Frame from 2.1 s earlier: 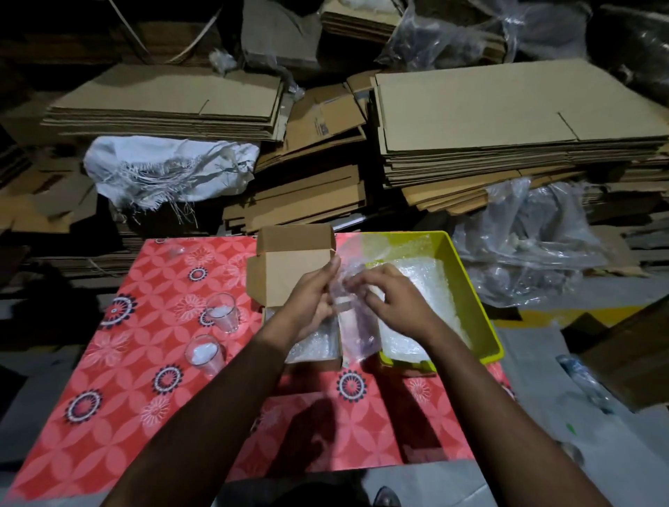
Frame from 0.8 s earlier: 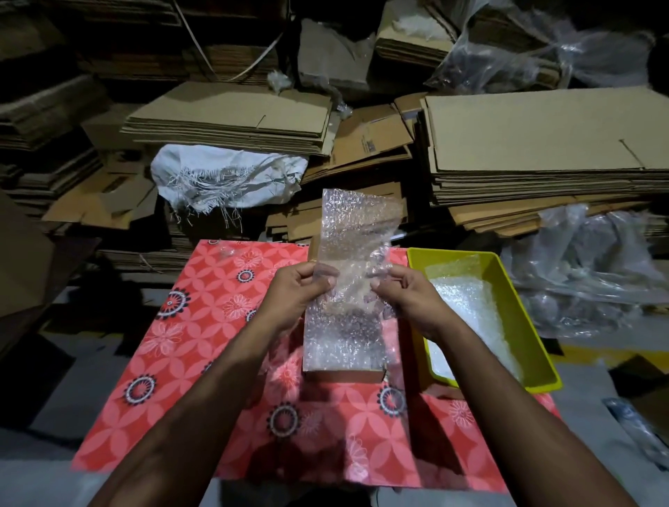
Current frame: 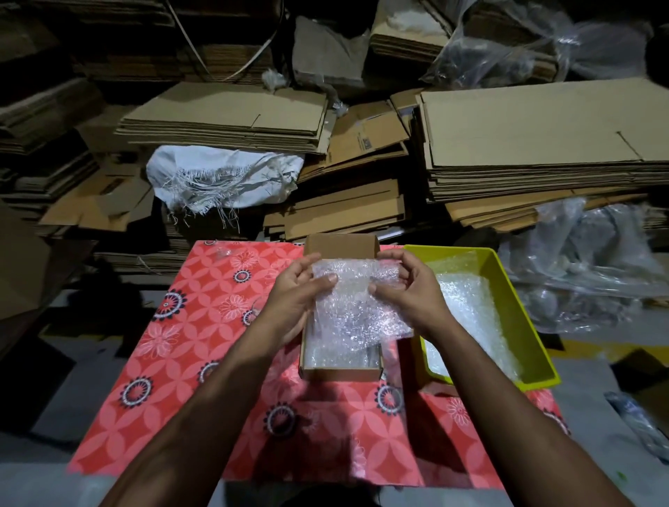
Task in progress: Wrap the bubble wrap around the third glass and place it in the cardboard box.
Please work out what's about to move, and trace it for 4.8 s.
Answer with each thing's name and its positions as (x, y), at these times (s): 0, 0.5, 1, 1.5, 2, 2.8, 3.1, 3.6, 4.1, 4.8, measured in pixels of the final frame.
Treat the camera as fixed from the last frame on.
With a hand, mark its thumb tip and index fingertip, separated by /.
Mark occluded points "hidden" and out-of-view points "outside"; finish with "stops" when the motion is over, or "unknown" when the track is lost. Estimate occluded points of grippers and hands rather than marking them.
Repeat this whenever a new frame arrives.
clear drinking glass: (264, 312) (264, 312) (264, 312) (264, 312) (264, 312) (264, 312) (264, 312) (250, 314) (254, 316) (257, 321)
bubble wrap sheet: (358, 302) (359, 298) (365, 316) (359, 314) (359, 314) (307, 316) (277, 304) (259, 309) (257, 310) (257, 317)
left hand: (335, 282)/(327, 263) (339, 300)/(336, 280) (327, 293)/(342, 304) (336, 308)/(335, 303) (344, 315)/(341, 306) (261, 306)/(293, 311) (228, 296)/(264, 310) (258, 331)/(257, 299) (264, 333)/(264, 300) (270, 338)/(266, 305)
right hand: (369, 291)/(377, 257) (379, 298)/(376, 297) (405, 290)/(388, 307) (384, 313)/(379, 304) (371, 314)/(386, 309) (306, 331)/(308, 302) (285, 313)/(284, 299) (269, 314)/(265, 305) (267, 308)/(262, 308) (264, 310)/(263, 310)

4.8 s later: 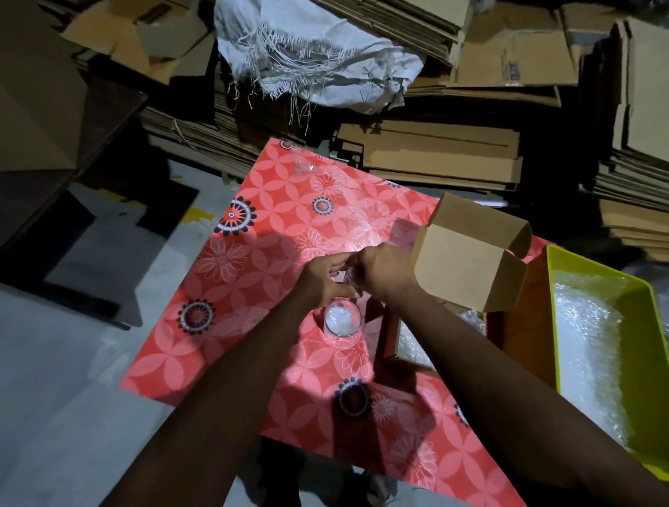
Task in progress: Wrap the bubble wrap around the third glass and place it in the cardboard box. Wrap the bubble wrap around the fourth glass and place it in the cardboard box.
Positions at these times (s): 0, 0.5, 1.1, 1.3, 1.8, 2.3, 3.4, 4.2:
clear drinking glass: (343, 276) (362, 273) (365, 278) (384, 288) (472, 336) (479, 349) (502, 364) (502, 364)
clear drinking glass: (342, 319) (342, 319) (342, 319) (342, 319) (342, 319) (342, 319) (433, 348) (411, 322)
bubble wrap sheet: (349, 275) (361, 270) (361, 271) (378, 276) (455, 317) (464, 333) hidden hidden
left hand: (355, 302)/(354, 259) (359, 301)/(360, 256) (354, 298)/(364, 257) (380, 286)/(381, 248) (454, 314)/(443, 295) (421, 324)/(411, 293) (449, 327)/(424, 281) (398, 345)/(397, 329)
right hand: (361, 271)/(356, 269) (374, 297)/(359, 285) (420, 307)/(402, 278) (414, 323)/(429, 265) (453, 356)/(461, 288) (453, 367)/(467, 313) (436, 389)/(455, 314) (421, 351)/(429, 317)

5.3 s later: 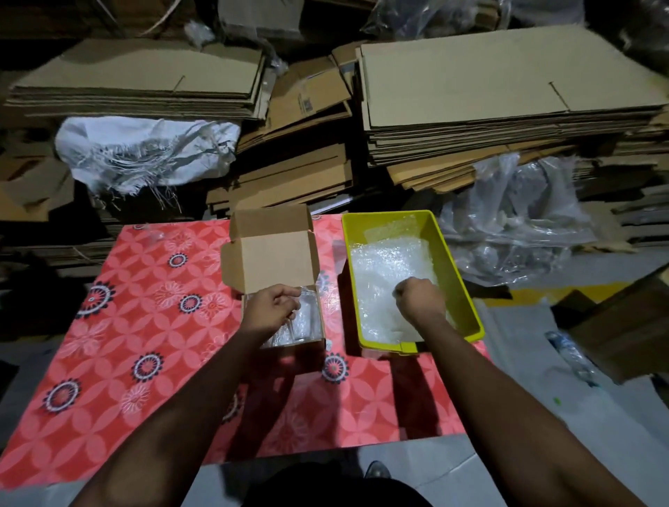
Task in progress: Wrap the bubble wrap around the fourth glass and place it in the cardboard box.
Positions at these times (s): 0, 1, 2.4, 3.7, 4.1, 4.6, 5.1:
bubble wrap sheet: (393, 290) (280, 269) (264, 259) (275, 265) (277, 260) (277, 263) (288, 266)
left hand: (290, 304)/(299, 298) (251, 239)/(262, 248) (218, 240)/(219, 231) (226, 264)/(220, 243) (220, 259)/(226, 254) (237, 269)/(230, 266) (256, 278)/(251, 280)
right hand: (402, 293)/(399, 293) (318, 267)/(319, 267) (304, 236)/(313, 241) (314, 266)/(316, 246) (324, 254)/(317, 249) (309, 262)/(332, 263) (315, 264)/(315, 263)

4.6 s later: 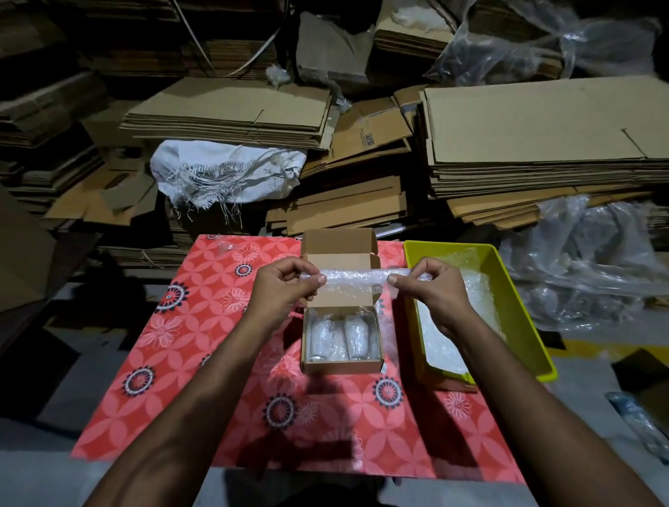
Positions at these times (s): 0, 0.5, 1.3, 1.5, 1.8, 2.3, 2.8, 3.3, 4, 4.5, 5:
bubble wrap sheet: (355, 279) (362, 283) (353, 307) (350, 300) (354, 308) (338, 338) (334, 343) (342, 341) stops
bubble wrap sheet: hidden (463, 321) (463, 321) (463, 321) (463, 321) (463, 321) (463, 321) (463, 321) (452, 320) (436, 295) (372, 274)
left hand: (322, 280)/(315, 277) (334, 291)/(330, 292) (347, 313)/(348, 302) (329, 315)/(345, 306) (317, 316)/(333, 307) (323, 357)/(317, 319) (316, 351)/(318, 319) (313, 347)/(319, 317) (339, 309)/(346, 308) (413, 264)/(416, 279) (336, 253)/(343, 258)
right hand: (388, 281)/(410, 284) (390, 283)/(391, 282) (370, 312)/(358, 289) (357, 305)/(358, 292) (358, 304)/(363, 297) (349, 346)/(344, 346) (341, 340)/(346, 332) (434, 286)/(431, 277) (470, 310)/(466, 309) (443, 280)/(443, 282) (406, 257)/(401, 266)

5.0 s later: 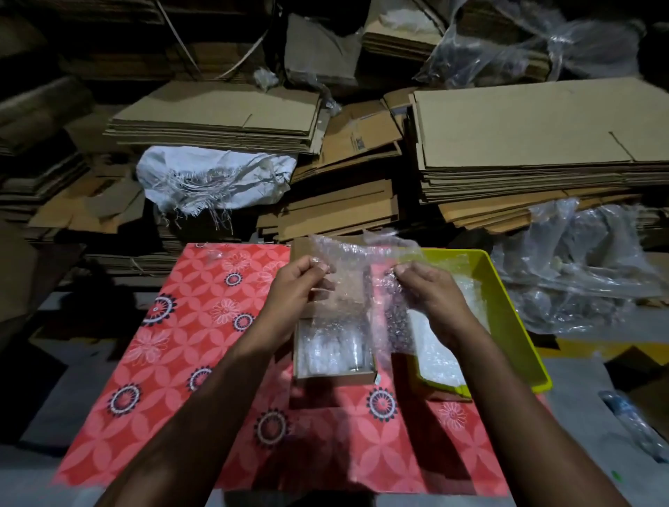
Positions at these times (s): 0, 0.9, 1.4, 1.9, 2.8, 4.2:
bubble wrap sheet: (363, 287) (328, 301) (331, 286) (345, 286) (341, 286) (348, 281)
left hand: (325, 267)/(332, 271) (273, 273)/(283, 273) (296, 264)/(291, 244) (313, 288)/(302, 253) (275, 284)/(294, 242) (310, 275)/(305, 279)
right hand: (397, 269)/(392, 280) (389, 285)/(385, 283) (383, 261)/(379, 254) (377, 274)/(389, 254) (397, 283)/(387, 276) (393, 266)/(400, 284)

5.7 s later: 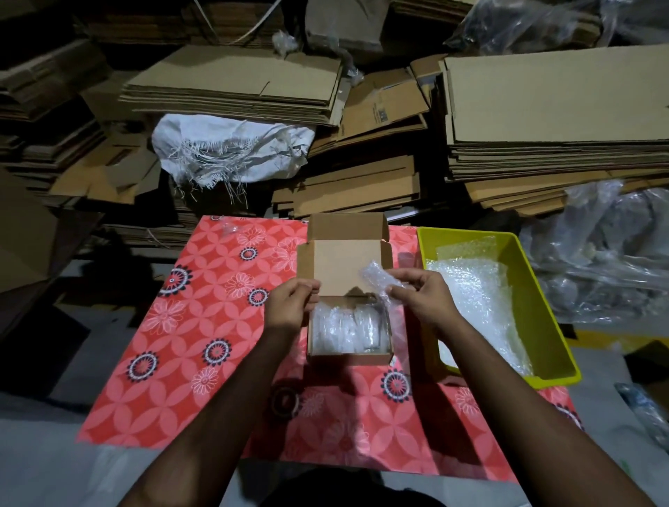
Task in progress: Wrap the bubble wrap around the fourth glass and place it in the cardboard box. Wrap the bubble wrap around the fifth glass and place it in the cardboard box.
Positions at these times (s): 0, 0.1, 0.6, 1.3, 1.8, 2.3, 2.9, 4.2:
bubble wrap sheet: (382, 282) (370, 288) (340, 317) (343, 325) (348, 324) (353, 330) stops
bubble wrap sheet: (481, 316) (481, 316) (481, 316) (481, 316) (481, 316) (468, 311) (460, 293) (364, 268)
left hand: (307, 288)/(320, 289) (302, 300)/(311, 298) (313, 330)/(321, 310) (328, 329)/(326, 311) (322, 330)/(319, 317) (318, 324)/(324, 306) (396, 289)/(399, 296) (332, 250)/(354, 234)
right hand: (386, 290)/(386, 274) (375, 292)/(374, 278) (350, 307)/(351, 310) (357, 324)/(357, 314) (364, 311)/(361, 301) (474, 337)/(478, 336) (434, 326)/(440, 321) (380, 262)/(392, 257)

